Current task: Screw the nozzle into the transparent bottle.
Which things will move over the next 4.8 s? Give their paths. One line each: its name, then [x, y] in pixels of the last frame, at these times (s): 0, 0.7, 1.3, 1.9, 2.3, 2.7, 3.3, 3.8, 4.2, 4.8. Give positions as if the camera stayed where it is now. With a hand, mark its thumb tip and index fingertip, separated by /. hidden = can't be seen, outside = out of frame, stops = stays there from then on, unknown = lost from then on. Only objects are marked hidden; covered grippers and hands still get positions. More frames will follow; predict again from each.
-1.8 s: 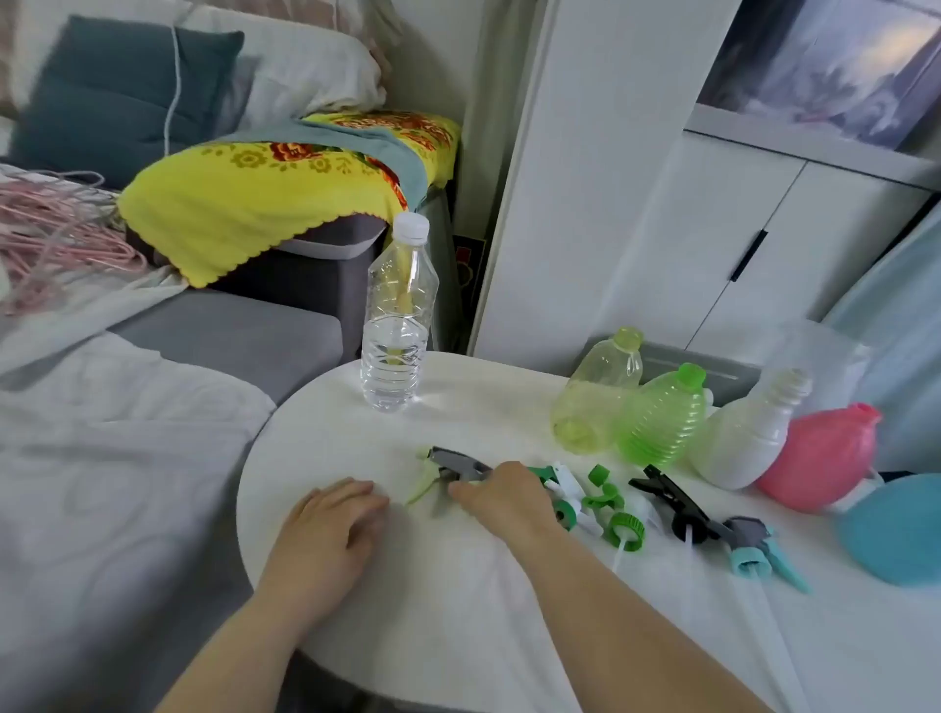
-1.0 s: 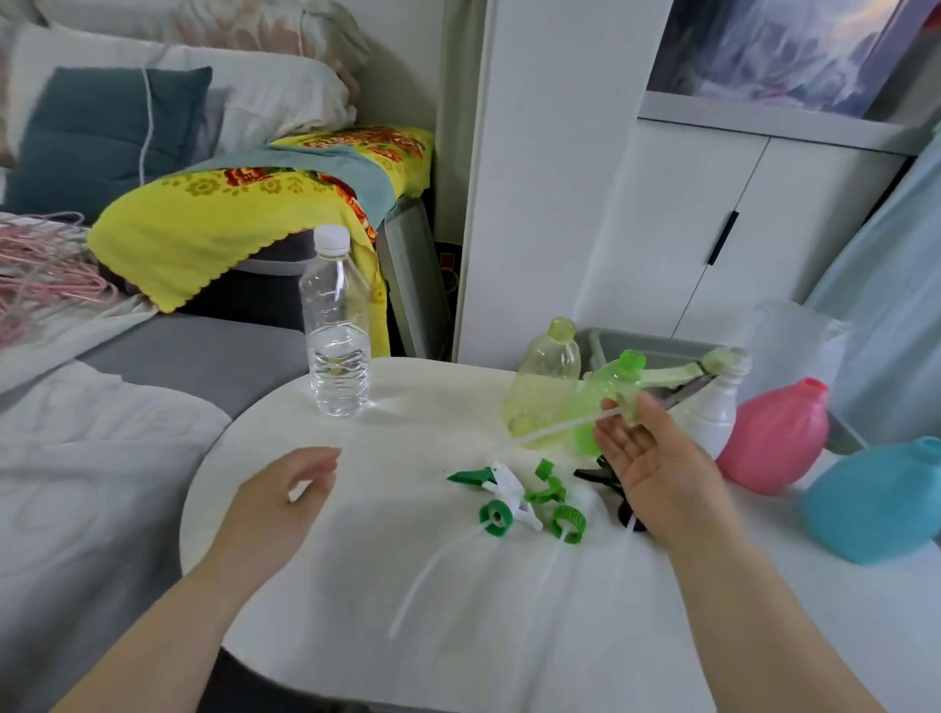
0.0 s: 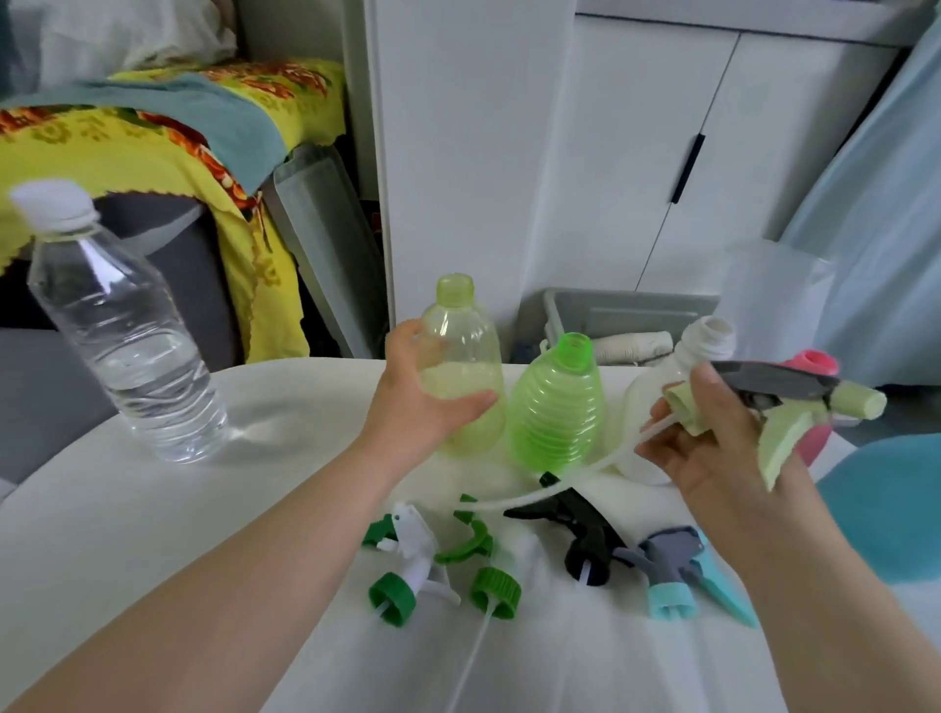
gray and pale green spray nozzle: [772, 394] [817, 404] hidden [199, 475] [45, 625] [161, 560] [144, 577] [192, 592] [171, 631] [220, 626]
transparent yellowish bottle: [460, 368] outside outside outside outside outside outside outside outside outside
left hand: [493, 390]/[432, 318] outside/[124, 697] outside outside outside outside outside outside outside/[236, 650] outside/[241, 668]
right hand: [697, 376]/[667, 393] [632, 468]/[605, 453] unknown

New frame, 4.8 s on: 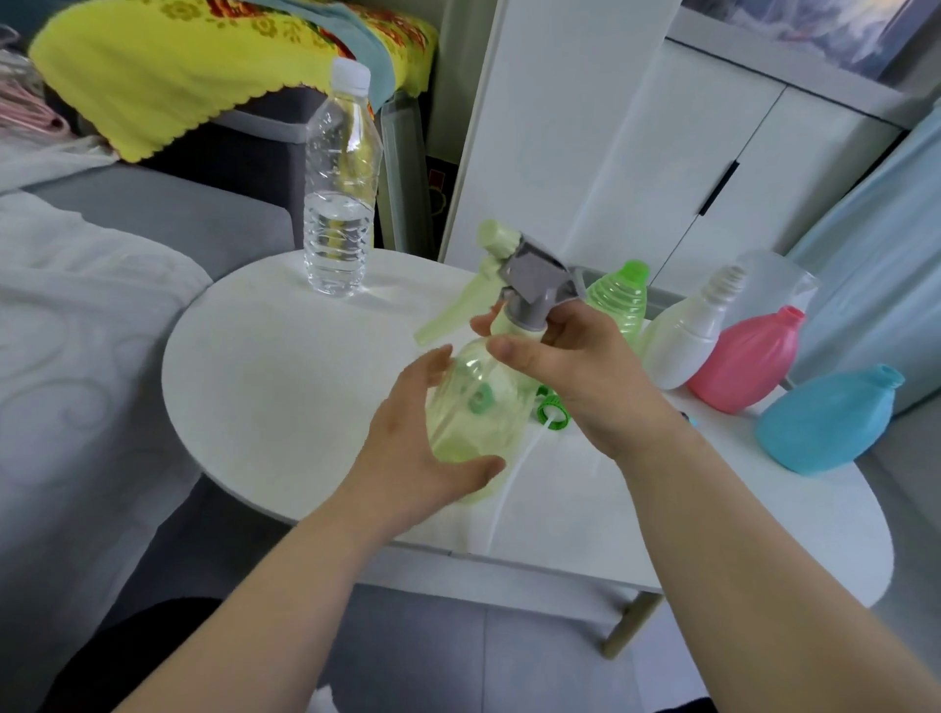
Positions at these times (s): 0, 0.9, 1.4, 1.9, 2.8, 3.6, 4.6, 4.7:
gray and pale green spray nozzle: [529, 275] [518, 270] [549, 266] [532, 261] [536, 267] [537, 260] stops
transparent yellowish bottle: [481, 412] [479, 412] [481, 414] [485, 408] [499, 403] stops
left hand: [506, 462]/[468, 351] [498, 452]/[481, 356] [499, 453]/[482, 361] [511, 451]/[489, 348] [528, 448]/[479, 352] [522, 442]/[470, 357] stops
right hand: [479, 347]/[484, 317] [483, 328]/[524, 300] [482, 326]/[484, 302] [489, 332]/[490, 321] [489, 340]/[493, 329] [503, 323]/[521, 322] [492, 328]/[528, 294] [506, 332]/[517, 300]

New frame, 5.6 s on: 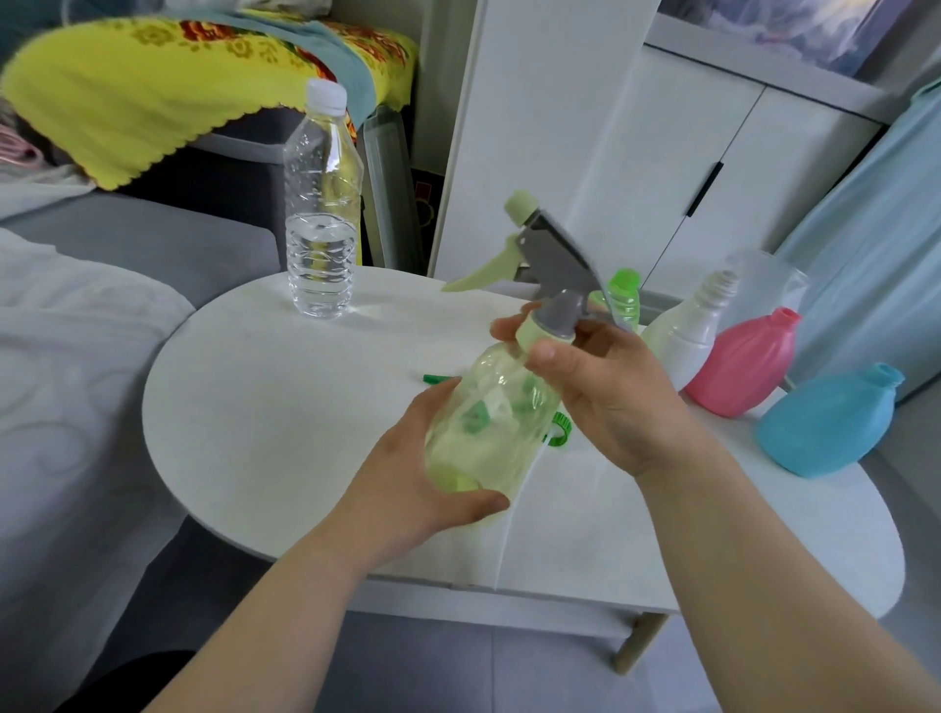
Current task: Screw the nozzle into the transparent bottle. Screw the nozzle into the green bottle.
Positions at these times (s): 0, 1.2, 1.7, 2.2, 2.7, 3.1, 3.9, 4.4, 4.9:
gray and pale green spray nozzle: [554, 265] [547, 234] [605, 155] [555, 188] stops
transparent yellowish bottle: [491, 423] [477, 418] [543, 291] [516, 306] [520, 300] stops
white nozzle with dark green trigger: hidden hidden [481, 389] [481, 389] [481, 389] [481, 389] [429, 403] [594, 364] [791, 390]
left hand: [510, 506]/[480, 385] [501, 491]/[455, 351] [401, 414]/[396, 375] [411, 413]/[405, 373] [402, 409]/[394, 368] [389, 432]/[403, 399] [367, 422]/[378, 393] [410, 434]/[439, 421] [647, 339]/[634, 292]
right hand: [512, 356]/[512, 321] [475, 326]/[476, 316] [557, 197]/[583, 192] [508, 227]/[529, 241] [567, 277]/[582, 279] [479, 383]/[487, 393] [443, 404]/[463, 424] [592, 372]/[583, 381] [764, 401]/[768, 392]

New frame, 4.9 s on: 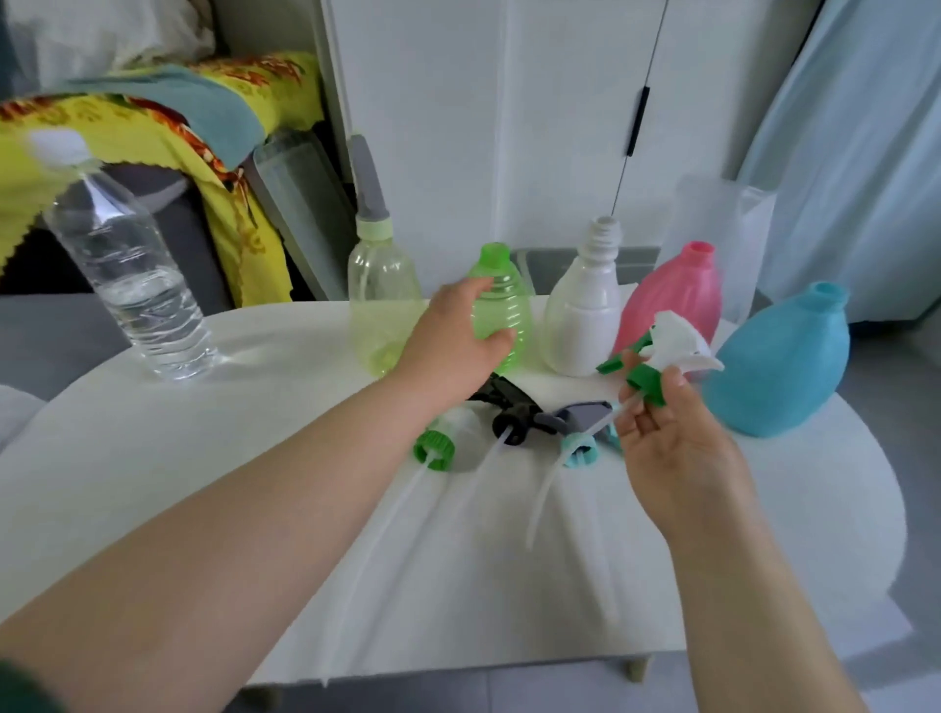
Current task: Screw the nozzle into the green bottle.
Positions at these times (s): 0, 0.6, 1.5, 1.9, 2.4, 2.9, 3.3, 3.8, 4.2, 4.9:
white nozzle with dark green trigger: [669, 350] [684, 360] outside [893, 312] [432, 307] [430, 352] [434, 364] [459, 376] [475, 383] [449, 375]
green ribbed bottle: [500, 306] [497, 306] [422, 481] [438, 523] [415, 519] stops
left hand: [510, 321]/[490, 268] [532, 316]/[465, 262] [467, 536]/[442, 380] [483, 601]/[458, 433] [442, 592]/[434, 416] [474, 593]/[446, 434] [479, 571]/[432, 437] [485, 584]/[442, 441] [496, 586]/[444, 454] [477, 595]/[426, 447]
right hand: [656, 367]/[649, 357] [664, 377]/[657, 370] outside [823, 344]/[802, 333] [449, 397]/[424, 350] [449, 437]/[439, 388] [424, 415]/[408, 392] [401, 433]/[451, 398] [414, 430]/[488, 412] [424, 429]/[428, 394]

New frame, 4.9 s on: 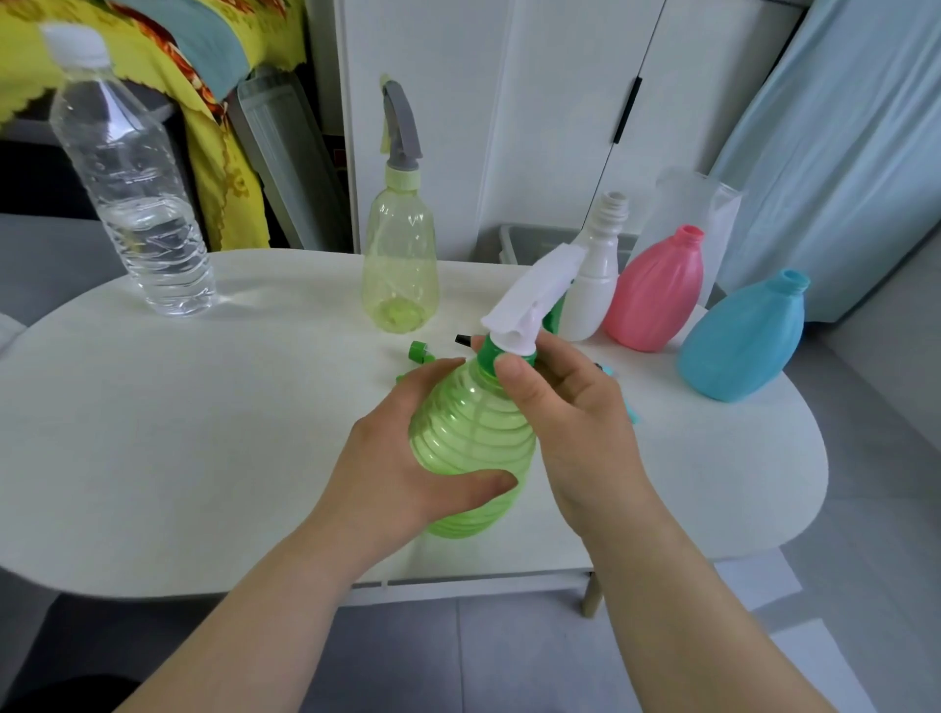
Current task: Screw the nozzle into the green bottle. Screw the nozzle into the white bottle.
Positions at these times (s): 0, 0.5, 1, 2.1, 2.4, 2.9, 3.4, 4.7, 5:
white nozzle with dark green trigger: [529, 304] [632, 290] [664, 317] [544, 152] [510, 179] stops
green ribbed bottle: [470, 441] [505, 420] [518, 433] [496, 250] [482, 275] stops
clear nozzle with green trigger: [419, 359] [419, 359] [419, 359] [419, 359] [419, 359] [419, 359] [419, 359] [547, 308] [699, 334]
left hand: [523, 497]/[490, 371] [515, 534]/[493, 358] [540, 523]/[480, 372] [360, 415]/[348, 366] [360, 414]/[348, 361] [360, 416]/[347, 364] [362, 417]/[348, 370] [325, 422]/[333, 386] [445, 405]/[458, 379]
right hand: [481, 358]/[486, 328] [603, 366]/[556, 318] [559, 346]/[569, 364] [512, 183]/[536, 174] [485, 212]/[507, 208] [489, 217]/[520, 208] [427, 359]/[467, 368] [550, 333]/[515, 345] [676, 344]/[668, 340]

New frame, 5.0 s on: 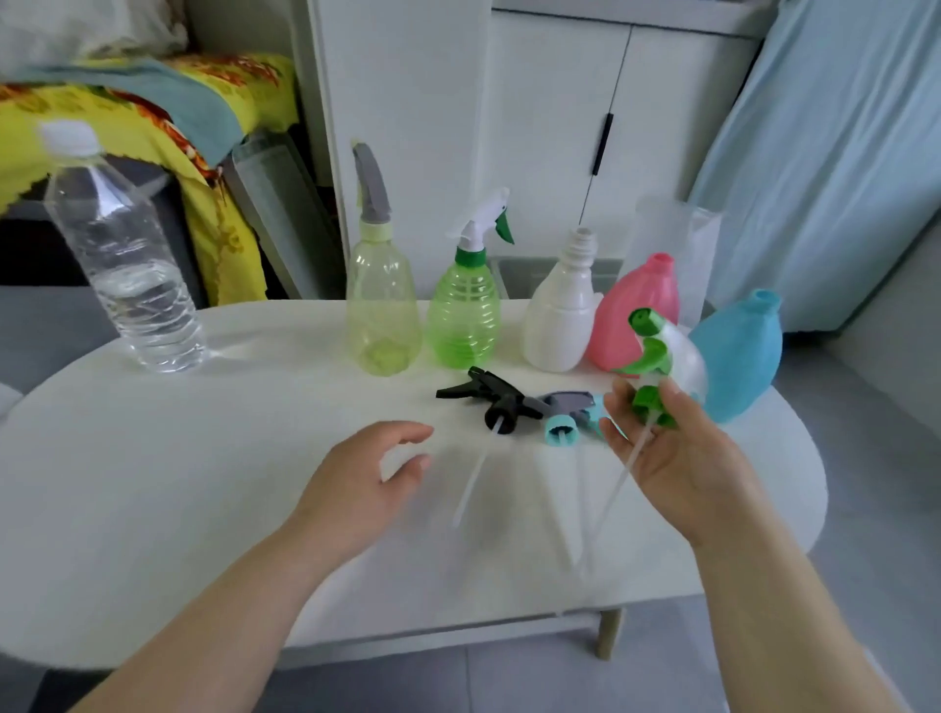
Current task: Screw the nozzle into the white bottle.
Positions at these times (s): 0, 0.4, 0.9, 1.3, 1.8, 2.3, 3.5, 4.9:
clear nozzle with green trigger: [662, 365] [719, 365] [735, 359] [781, 356] [835, 320] outside [585, 297] [592, 308]
white bottle: [562, 307] [562, 307] [576, 300] [577, 300] [532, 363] [480, 441] [499, 477] [489, 473]
left hand: [425, 447]/[437, 420] [608, 304]/[569, 228] [612, 318]/[553, 257] [599, 313]/[544, 265] [562, 400]/[523, 302] [504, 488]/[485, 378] [546, 536]/[526, 413] [540, 552]/[516, 419]
right hand: [647, 373]/[636, 371] [700, 376]/[690, 376] [714, 376]/[698, 360] [766, 378]/[735, 350] [766, 335]/[783, 332] [906, 308]/[917, 294] [525, 377]/[521, 335] [561, 365]/[524, 339]

